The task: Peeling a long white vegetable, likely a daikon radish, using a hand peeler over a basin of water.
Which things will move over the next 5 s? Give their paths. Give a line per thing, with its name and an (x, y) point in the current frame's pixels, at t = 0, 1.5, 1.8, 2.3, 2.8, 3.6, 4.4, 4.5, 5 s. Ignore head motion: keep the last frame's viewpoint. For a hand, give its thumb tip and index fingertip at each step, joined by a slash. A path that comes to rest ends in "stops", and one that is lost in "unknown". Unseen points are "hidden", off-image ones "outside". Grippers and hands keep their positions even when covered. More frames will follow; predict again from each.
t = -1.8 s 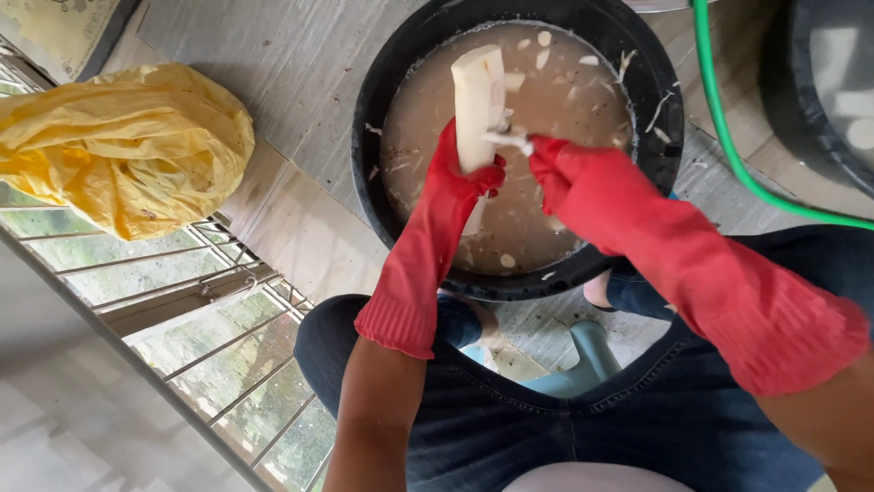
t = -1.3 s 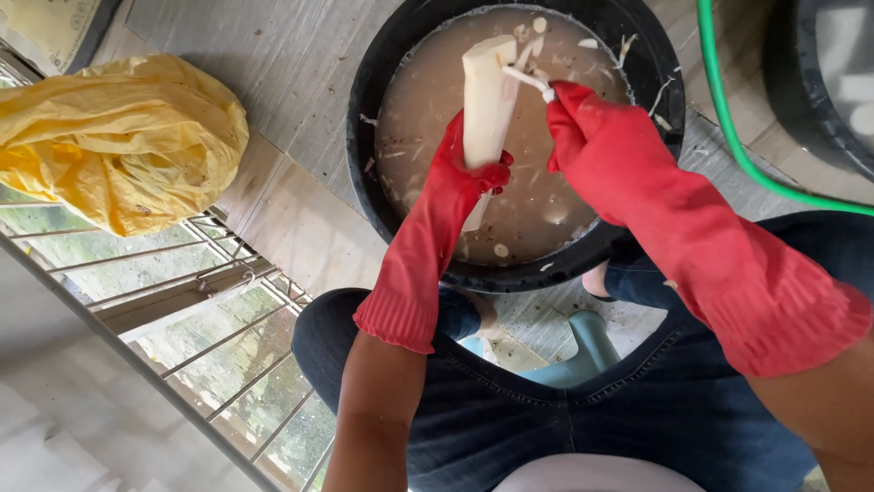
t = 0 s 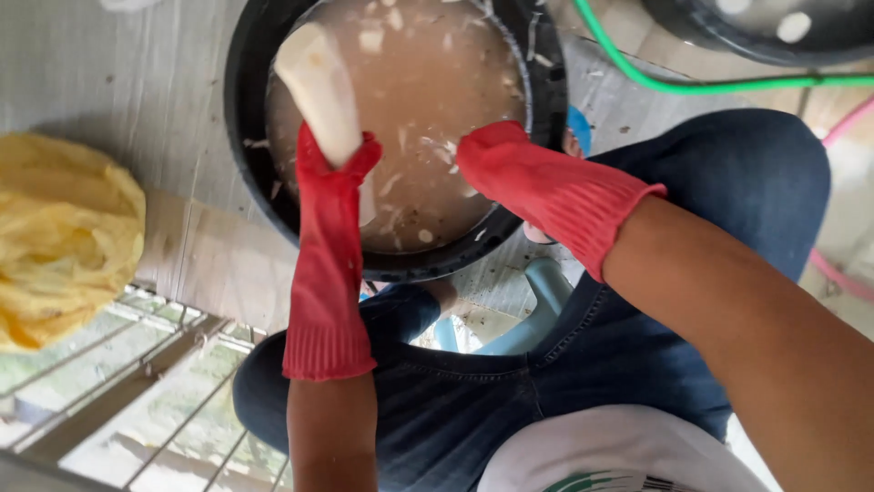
long white peeled root vegetable: (336, 126) (319, 125) (319, 130) (324, 134) (312, 138) (295, 145) (275, 134) (269, 131) (295, 132)
small white-handled peeler: (452, 152) (420, 189) stops
yellow-handled metal peeler knife: hidden hidden hidden hidden hidden (340, 74) (354, 99) (360, 110) (384, 73)
left hand: (379, 147)/(342, 113) (344, 138)/(302, 105) (341, 141)/(302, 110) (342, 143)/(301, 109) (330, 135)/(282, 108) (320, 155)/(300, 125) (304, 143)/(285, 96) (298, 136)/(286, 100) (309, 118)/(317, 105)
right hand: (454, 144)/(467, 153) (519, 136)/(524, 141) (502, 141)/(509, 144) (489, 159)/(495, 161) (432, 149)/(438, 148) (395, 80)/(372, 52) (405, 136)/(372, 89) (389, 150)/(372, 122) (373, 116)/(381, 57)

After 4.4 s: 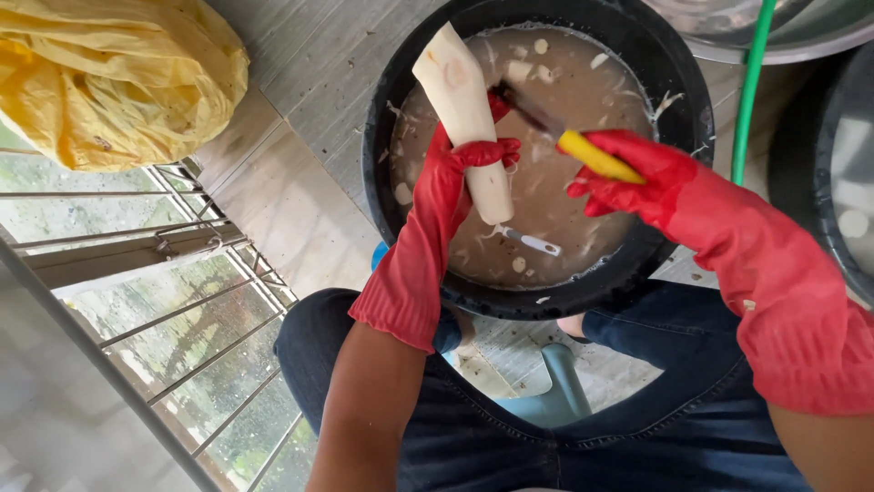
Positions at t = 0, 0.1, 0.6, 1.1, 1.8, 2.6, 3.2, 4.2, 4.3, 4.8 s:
long white peeled root vegetable: (471, 126) (470, 121) (496, 136) (502, 160) (509, 165) (501, 158) (545, 201) (532, 176) (510, 158) (501, 148)
yellow-handled metal peeler knife: (567, 139) (563, 151) (612, 136) (563, 157) (595, 108) (561, 150) (606, 115) (601, 113) (582, 130) (574, 156)
left hand: (501, 149)/(493, 99) (502, 141)/(494, 104) (532, 135)/(520, 123) (545, 162)/(518, 146) (545, 180)/(526, 157) (536, 166)/(513, 141) (573, 208)/(563, 193) (560, 193)/(535, 160) (548, 172)/(519, 141) (530, 163)/(490, 126)
right hand: (596, 194)/(581, 139) (575, 197)/(557, 163) (587, 165)/(607, 121) (601, 162)/(597, 133) (604, 107)/(607, 111) (566, 134)/(575, 184) (614, 143)/(614, 102) (613, 122)/(604, 126) (607, 172)/(590, 129) (582, 144)/(595, 188)

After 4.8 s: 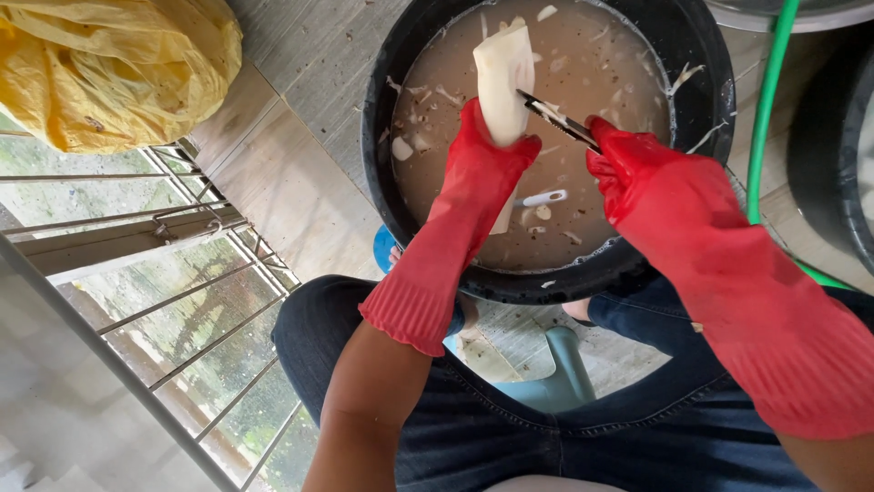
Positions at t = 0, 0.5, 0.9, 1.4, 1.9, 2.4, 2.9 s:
long white peeled root vegetable: (505, 127) (513, 141) (511, 128) (513, 133) (522, 137) (521, 148) (534, 155)
yellow-handled metal peeler knife: (584, 135) (567, 126) (583, 110) (588, 121) (584, 109) (615, 90) (581, 123)
left hand: (536, 143)/(494, 103) (563, 146)/(516, 120) (547, 140)/(510, 107) (548, 146)/(517, 111) (563, 148)/(548, 128) (545, 163)/(552, 136) (550, 173)/(569, 144)
right hand: (593, 122)/(606, 171) (590, 125)/(604, 144) (606, 153)/(591, 110) (607, 98)/(607, 151) (598, 86)/(604, 140) (617, 112)/(622, 74) (607, 117)/(594, 125)

